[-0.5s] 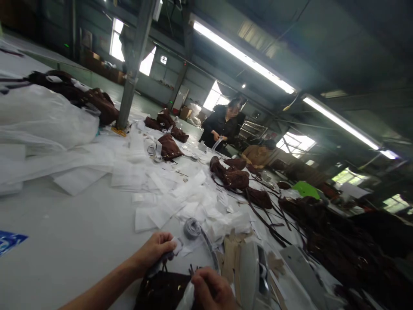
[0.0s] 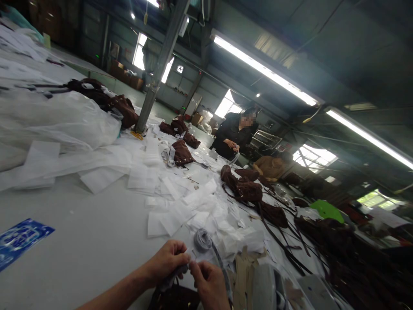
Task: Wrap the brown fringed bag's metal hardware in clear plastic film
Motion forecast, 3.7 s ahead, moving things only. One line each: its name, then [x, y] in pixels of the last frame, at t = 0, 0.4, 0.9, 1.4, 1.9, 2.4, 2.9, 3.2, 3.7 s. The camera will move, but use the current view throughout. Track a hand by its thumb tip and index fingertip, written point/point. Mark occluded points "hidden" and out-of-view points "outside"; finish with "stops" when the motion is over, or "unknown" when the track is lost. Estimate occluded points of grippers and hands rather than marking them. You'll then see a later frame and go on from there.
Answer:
grey translucent wrapping strip: [177, 272] [178, 270] [181, 268] [185, 268] [185, 262] [187, 262] stops
left hand: [192, 256]/[186, 259] [194, 250]/[188, 262] [193, 253]/[185, 260] [197, 259]/[192, 266] [193, 251]/[193, 256] [195, 254]/[194, 256] [196, 260]/[193, 261] [194, 258]/[190, 264] [190, 255]/[187, 231]
right hand: [191, 258]/[192, 278] [191, 256]/[194, 276] [197, 263]/[194, 274] [198, 262]/[192, 269] [204, 258]/[201, 259] [188, 264]/[187, 253] [190, 264]/[181, 260] [191, 262]/[178, 259] [192, 264]/[175, 256]

